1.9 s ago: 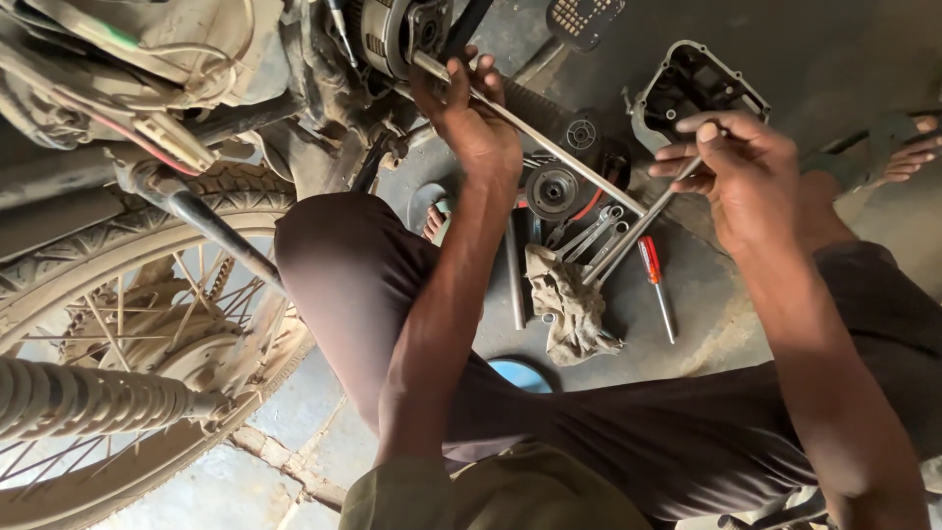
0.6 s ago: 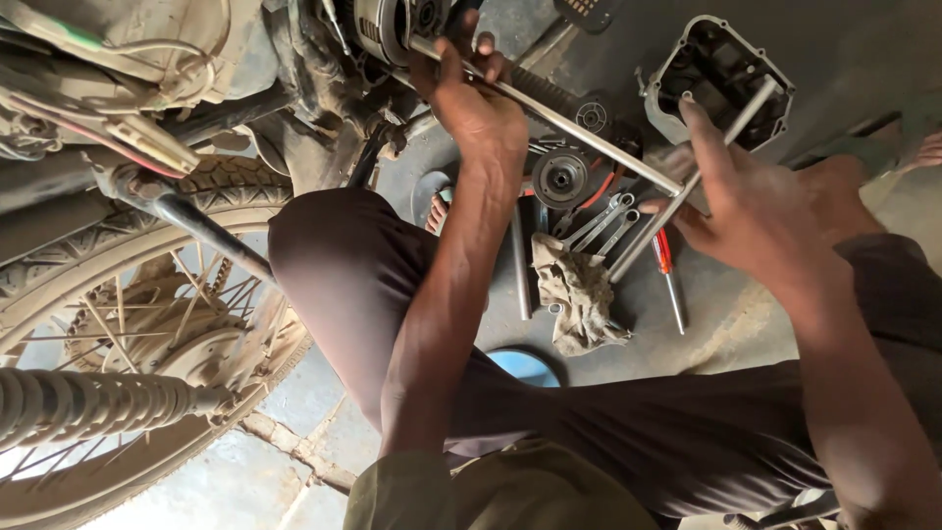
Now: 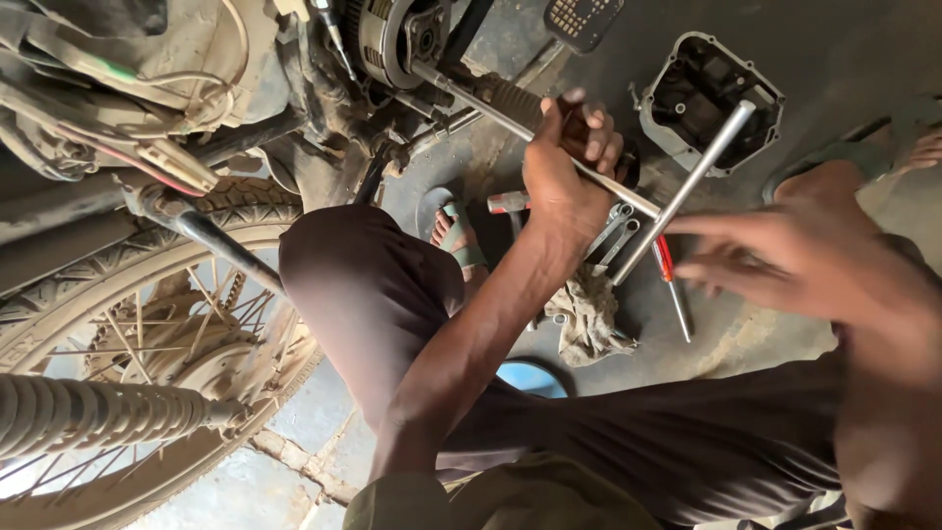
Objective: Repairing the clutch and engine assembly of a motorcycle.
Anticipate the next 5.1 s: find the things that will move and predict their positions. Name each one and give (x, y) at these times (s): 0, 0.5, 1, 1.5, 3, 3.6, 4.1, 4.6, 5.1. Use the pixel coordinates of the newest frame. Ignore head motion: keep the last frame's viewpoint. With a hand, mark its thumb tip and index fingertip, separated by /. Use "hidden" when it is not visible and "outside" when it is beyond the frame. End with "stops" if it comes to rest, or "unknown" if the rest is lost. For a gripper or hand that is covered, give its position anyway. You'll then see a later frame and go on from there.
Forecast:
steel T-handle socket wrench: (562, 153) (569, 143) (578, 138) (588, 133) (630, 136) (601, 129) (590, 150) (599, 136) (606, 121)
left hand: (547, 98)/(580, 97) (547, 85)/(568, 87) (536, 85)/(558, 84) (536, 82)/(557, 80) (461, 62)/(462, 41) (482, 59)/(464, 32) (473, 60)/(466, 42) (470, 53)/(466, 45) (477, 54)/(466, 49)
right hand: (691, 271)/(665, 236) (672, 275)/(655, 256) (717, 280)/(672, 234) (705, 236)/(682, 172) (726, 176)/(708, 137) (694, 199)/(670, 160) (667, 221)/(651, 163) (714, 219)/(696, 199) (710, 210)/(725, 222)

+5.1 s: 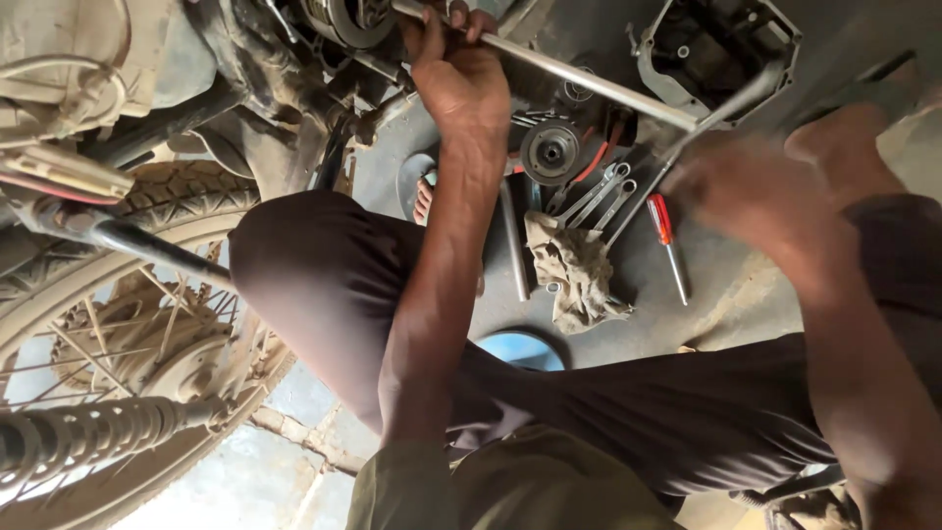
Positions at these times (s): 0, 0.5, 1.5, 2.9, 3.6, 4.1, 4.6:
steel T-handle socket wrench: (580, 78) (563, 91) (562, 105) (571, 87) (567, 97) (578, 83) (571, 66)
left hand: (428, 11)/(414, 7) (428, 16)/(416, 9) (425, 20)/outside (423, 12)/outside (430, 8)/outside outside outside
right hand: (698, 171)/(716, 183) (683, 118)/(708, 74) (672, 167)/(696, 84) (650, 162)/(681, 133) (661, 141)/(630, 147) (657, 142)/(639, 124) (652, 139)/(643, 110)

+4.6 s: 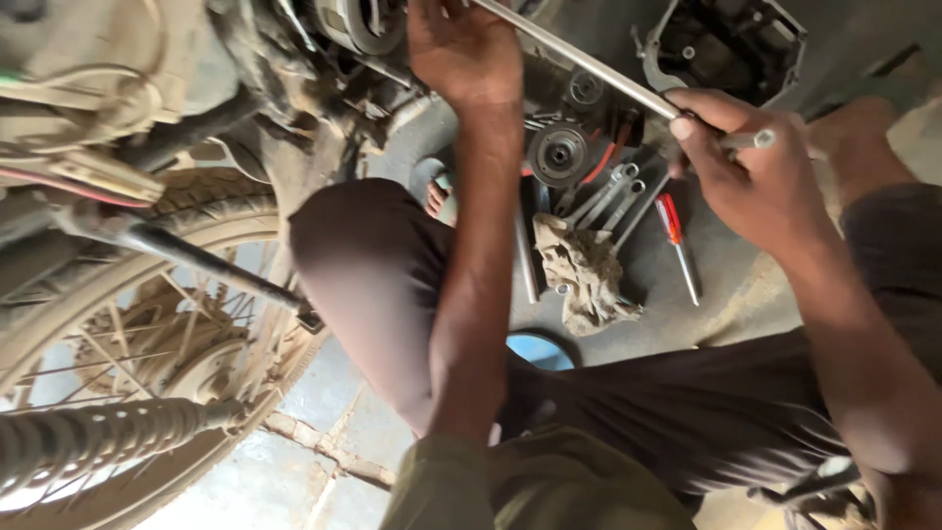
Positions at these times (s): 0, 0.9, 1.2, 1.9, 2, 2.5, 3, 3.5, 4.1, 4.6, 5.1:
left hand: (409, 4)/outside outside (439, 2)/outside (432, 2)/outside outside outside outside outside outside outside outside
right hand: (674, 133)/(664, 104) (676, 136)/(664, 101) (686, 112)/(673, 82) (688, 116)/(656, 108) (718, 96)/(670, 107) (676, 220)/(664, 189) (674, 180)/(682, 169) (755, 100)/(792, 13) (750, 117)/(728, 139) (719, 146)/(711, 120) (736, 100)/(700, 162)

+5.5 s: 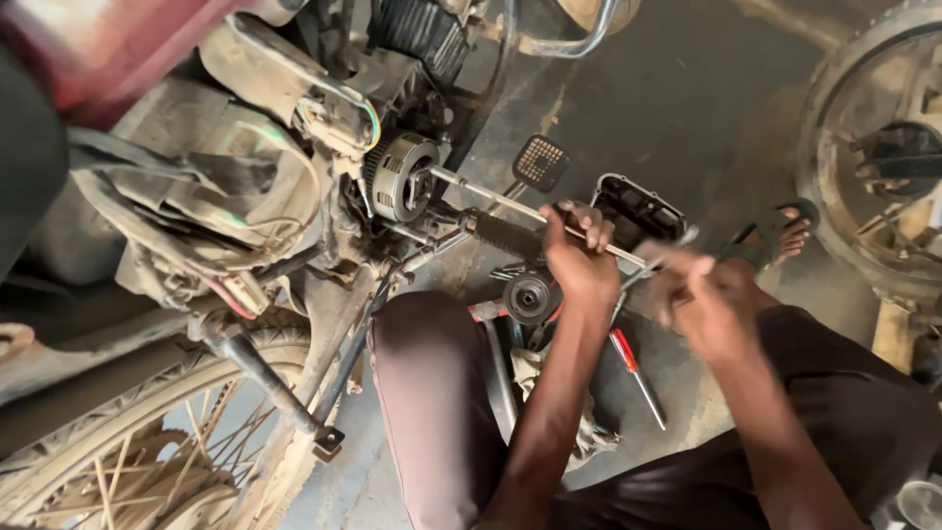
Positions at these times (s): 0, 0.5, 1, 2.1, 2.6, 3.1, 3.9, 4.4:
steel T-handle socket wrench: (559, 225) (563, 218) (560, 226) (554, 229) (556, 248) (545, 259) (537, 259) (535, 260)
left hand: (542, 210)/(572, 211) (549, 198)/(566, 199) (546, 199)/(563, 199) (520, 203)/(538, 196) (511, 224)/(539, 212) (488, 233)/(519, 220) (481, 238)/(512, 223) (477, 232)/(507, 222)
right hand: (694, 258)/(650, 267) (655, 326)/(636, 303) (656, 265)/(651, 225) (650, 251)/(626, 258) (646, 279)/(629, 264) (624, 297)/(610, 276) (615, 311)/(590, 302) (612, 299)/(602, 269)

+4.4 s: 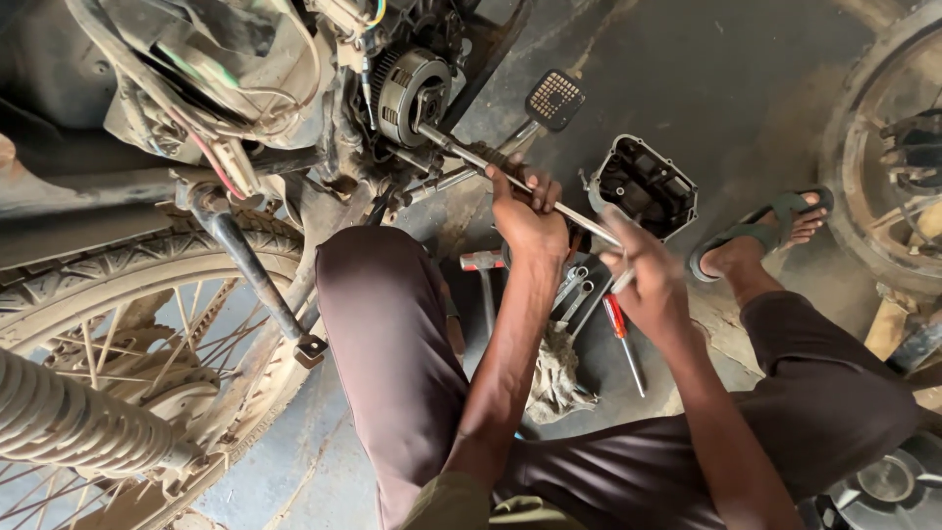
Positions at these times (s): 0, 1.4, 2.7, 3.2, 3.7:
left hand: (487, 167)/(519, 160) (484, 155)/(499, 151) (474, 156)/(479, 147) stops
right hand: (610, 244)/(606, 213) (663, 234)/(661, 217) (619, 250)/(615, 236) (632, 247)/(650, 210) (642, 246)/(668, 207)

